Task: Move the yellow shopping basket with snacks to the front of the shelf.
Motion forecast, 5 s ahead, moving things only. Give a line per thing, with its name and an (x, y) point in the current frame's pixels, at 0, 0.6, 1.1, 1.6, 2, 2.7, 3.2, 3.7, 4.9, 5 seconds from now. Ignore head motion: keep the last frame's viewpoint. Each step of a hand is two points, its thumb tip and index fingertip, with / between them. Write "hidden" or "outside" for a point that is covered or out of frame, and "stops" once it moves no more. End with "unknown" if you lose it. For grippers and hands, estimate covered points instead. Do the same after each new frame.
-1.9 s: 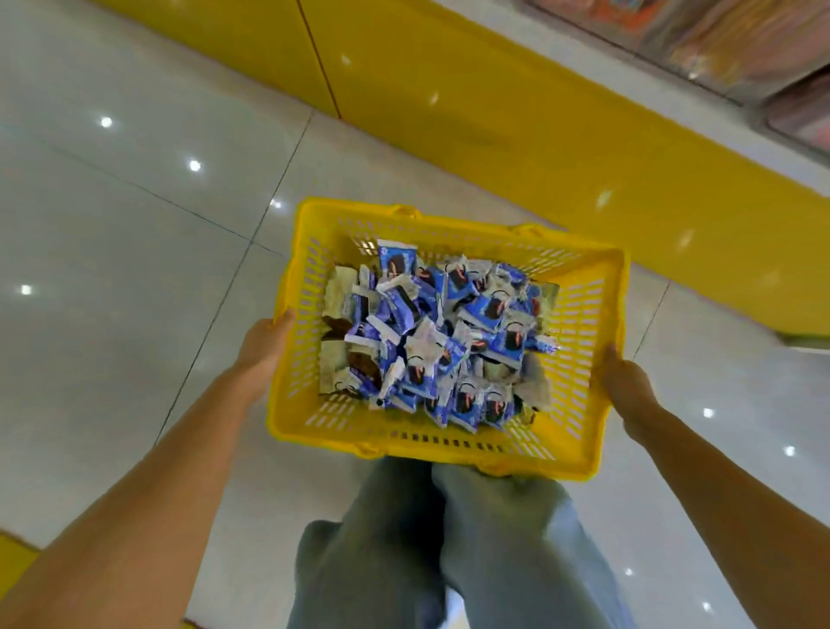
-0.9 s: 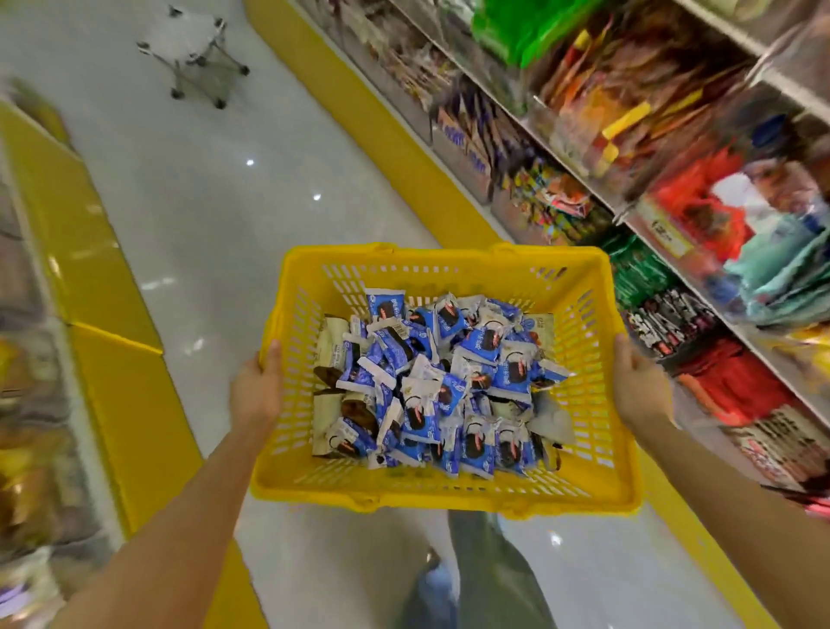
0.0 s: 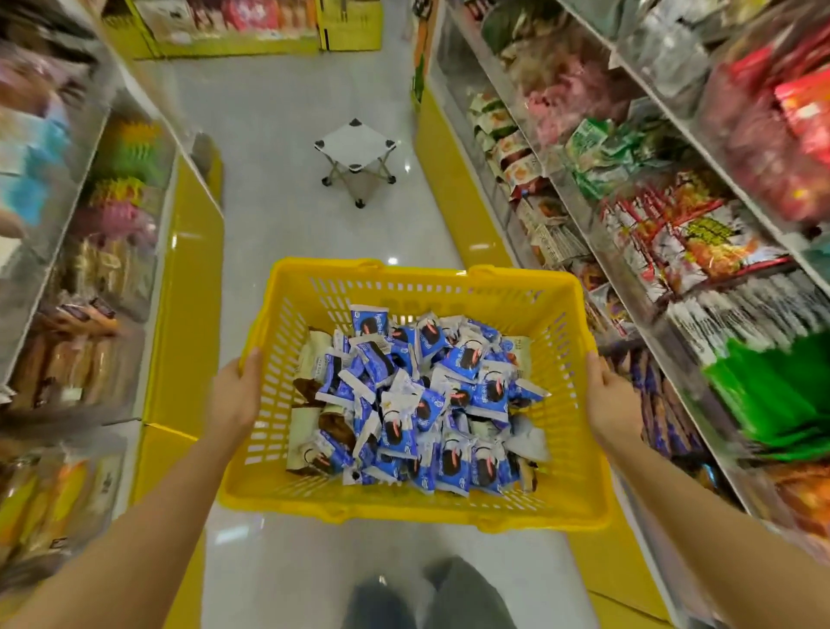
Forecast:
yellow shopping basket: (420, 393) (367, 189) (338, 107) (344, 57) (336, 45) (341, 23) (337, 22) (363, 57) (385, 156) (387, 164)
left hand: (255, 346)/(259, 370) (238, 158)/(242, 191) (240, 69)/(242, 96) (265, 22)/(264, 47) (277, 4)/(274, 26) outside/(300, 1) outside (386, 12)/(383, 27) (429, 121)/(428, 132) (428, 129)/(429, 139)
right hand: (592, 352)/(579, 372) (486, 144)/(480, 179) (438, 79)/(437, 114) (426, 35)/(419, 59) (411, 28)/(410, 58) (402, 18)/(393, 36) (370, 29)/(357, 46) (369, 63)/(356, 79) (353, 154)/(344, 165) (357, 165)/(348, 176)

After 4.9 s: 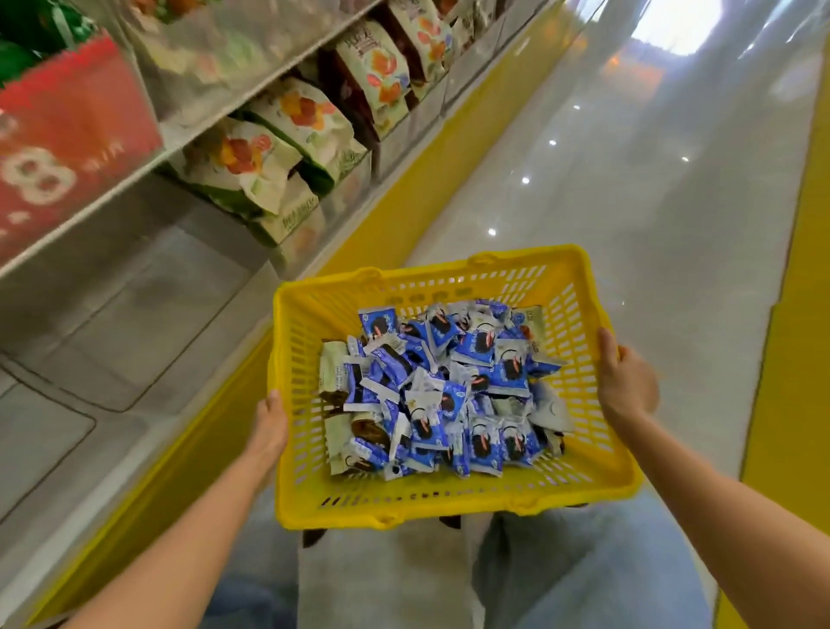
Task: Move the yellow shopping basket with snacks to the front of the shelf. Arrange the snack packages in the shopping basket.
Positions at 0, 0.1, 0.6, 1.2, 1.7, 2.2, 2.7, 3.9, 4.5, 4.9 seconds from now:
yellow shopping basket: (444, 392) (441, 389) (434, 401) (418, 419) (423, 418) (427, 417) (420, 421) stops
bunch of blue cookie packets: hidden hidden hidden (412, 439) (412, 439) (408, 441) (389, 458) (380, 430) (368, 429) (367, 439)
left hand: (274, 387)/(279, 396) (281, 389)/(283, 396) (309, 405)/(311, 407) (303, 418)/(313, 442) (311, 431)/(308, 445) (310, 428)/(311, 443) (370, 440)/(359, 423) (385, 415)/(389, 413) (378, 428)/(372, 413) (378, 435)/(369, 422)
right hand: (605, 331)/(602, 364) (588, 331)/(588, 358) (548, 351)/(539, 369) (522, 361)/(526, 369) (413, 442)/(421, 407) (404, 439)/(411, 419) (389, 437)/(390, 432) (396, 407)/(397, 403) (418, 453)/(446, 418) (426, 449)/(428, 437)

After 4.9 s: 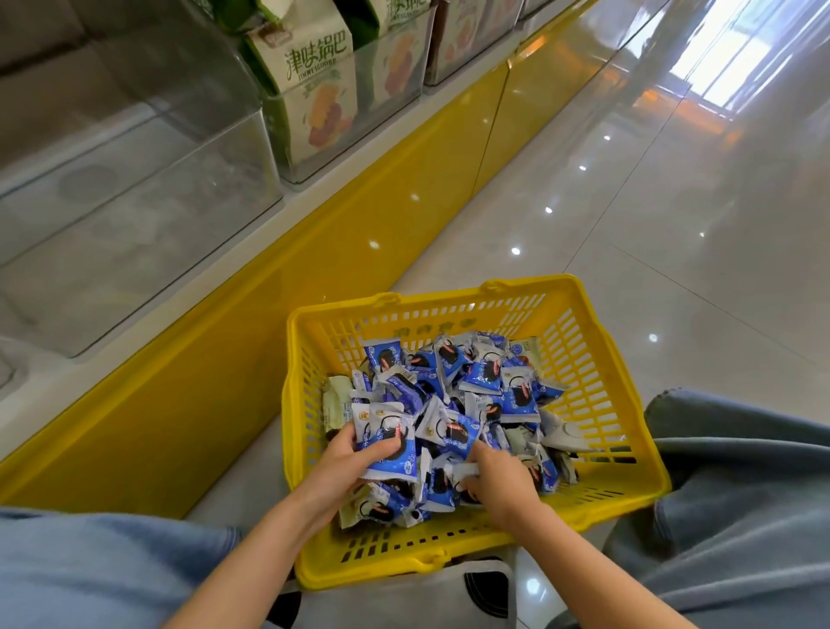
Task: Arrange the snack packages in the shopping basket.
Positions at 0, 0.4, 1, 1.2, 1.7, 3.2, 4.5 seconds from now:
bunch of blue cookie packets: (385, 441) (374, 443) (378, 455) (390, 451) (380, 442) (359, 438) (349, 419)
left hand: (403, 437)/(388, 417) (386, 437)/(358, 418) (401, 459)/(369, 430) (411, 459)/(388, 428) (400, 437)/(373, 417) (367, 428)/(348, 419) (348, 397)/(337, 407)
right hand: (463, 469)/(467, 452) (425, 449)/(427, 437) (402, 493)/(420, 417) (410, 493)/(426, 429) (498, 406)/(510, 384) (467, 395)/(479, 403) (412, 418)/(436, 383)

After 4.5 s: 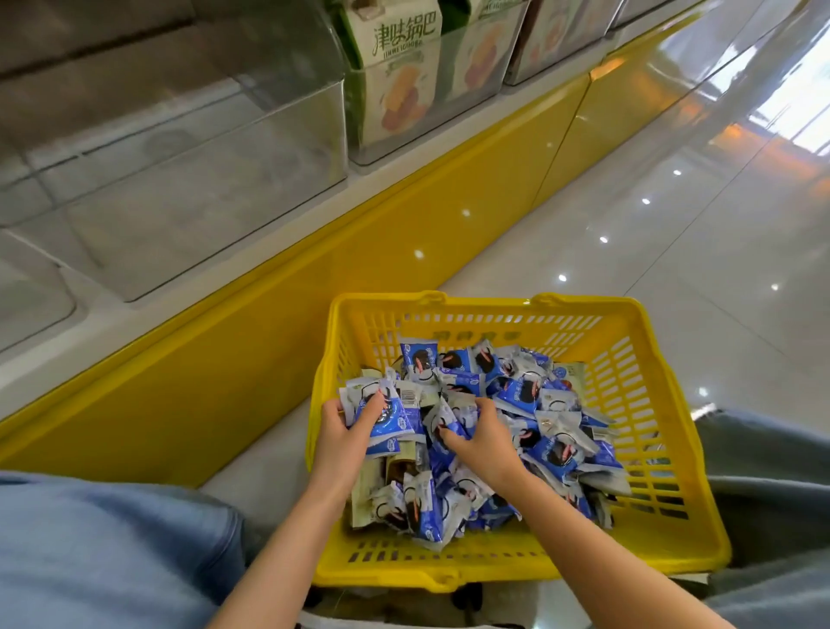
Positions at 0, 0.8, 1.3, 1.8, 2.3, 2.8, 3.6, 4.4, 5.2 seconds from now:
cream and brown snack bag: (405, 460) (405, 460) (408, 455) (411, 451) (414, 446) (410, 444) (429, 424) (344, 368) (336, 359)
bunch of blue cookie packets: (377, 414) (475, 402) (475, 402) (475, 402) (475, 402) (475, 402) hidden hidden hidden
blue cookie packet: hidden (406, 413) (424, 438) (500, 370) (508, 360) stops
blue cookie packet: hidden hidden (446, 491) (562, 362) (550, 349) stops
left hand: (380, 390)/(367, 399) (413, 411)/(395, 378) (440, 451)/(429, 419) (503, 362)/(505, 345) (428, 462)/(397, 427) (424, 454)/(398, 443) (408, 393)/(402, 379) (350, 389)/(321, 363) (341, 382)/(311, 356)
right hand: (441, 425)/(470, 393) (443, 476)/(450, 436) (453, 508)/(453, 482) (574, 369)/(589, 344) (459, 492)/(460, 448) (456, 512)/(458, 475) (436, 411)/(451, 375) (408, 466)/(418, 454) (407, 460)/(413, 443)

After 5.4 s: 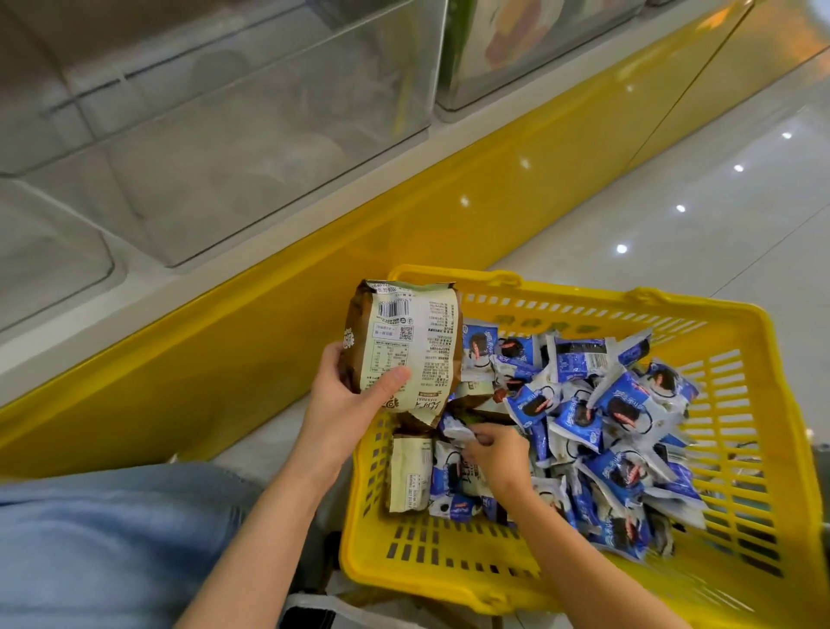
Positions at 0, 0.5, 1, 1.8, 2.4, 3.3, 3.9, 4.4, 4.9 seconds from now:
cream and brown snack bag: (405, 350) (466, 383) (407, 386) (423, 377) (589, 372) stops
blue cookie packet: hidden hidden hidden (456, 511) (456, 511) (479, 470) (599, 464) hidden hidden
left hand: (408, 376)/(372, 336) (444, 370)/(432, 342) (386, 385)/(378, 354) (405, 374)/(397, 347) (536, 395)/(508, 364) (490, 455)/(489, 455) (633, 505)/(605, 443) (708, 384)/(699, 336) (503, 480)/(491, 435)
right hand: (469, 440)/(468, 428) (658, 380)/(648, 363) (452, 460)/(463, 435) (467, 452)/(481, 430) (658, 444)/(687, 434) (630, 485)/(663, 429) (623, 468)/(640, 455) (704, 391)/(715, 366) (556, 497)/(551, 468)

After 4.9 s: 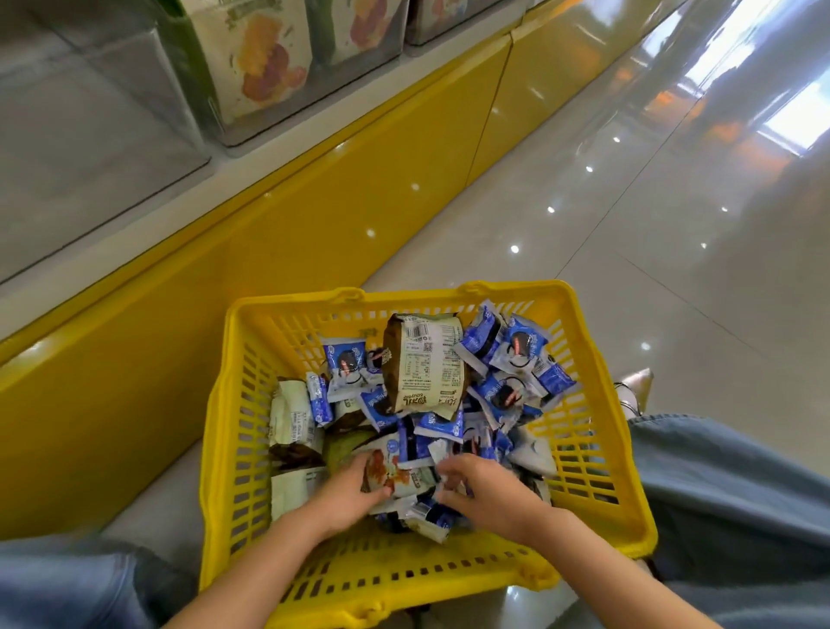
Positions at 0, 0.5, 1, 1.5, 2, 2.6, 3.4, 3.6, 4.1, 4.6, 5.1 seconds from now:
blue cookie packet: (346, 364) (346, 364) (346, 364) (346, 364) (347, 364) (297, 374) (211, 419) (200, 414) (246, 416) (437, 458) (438, 441)
blue cookie packet: (428, 519) (403, 513) (439, 476) (522, 426) (525, 424) (525, 424) (525, 424) (525, 424) (525, 424) hidden hidden
blue cookie packet: (319, 399) (319, 399) (319, 399) (317, 394) (320, 417) (320, 417) (323, 406) (324, 402) (320, 426) (500, 453) hidden
left hand: (392, 488)/(379, 447) (397, 520)/(400, 497) (429, 450)/(427, 462) (331, 391)/(313, 369) (357, 361)/(333, 340) (301, 364)/(292, 347) (236, 417)/(214, 396) (226, 412)/(207, 387) (274, 415)/(251, 397) (456, 468)/(440, 440) (403, 421)/(403, 395)
right hand: (432, 489)/(430, 463) (443, 488)/(432, 475) (495, 433)/(489, 405) (522, 410)/(521, 394) (350, 402)/(343, 357) (359, 414)/(368, 374) (315, 399)/(332, 385) (309, 392)/(332, 381) (328, 405)/(325, 415) (497, 444)/(496, 425) (487, 423)/(475, 404)

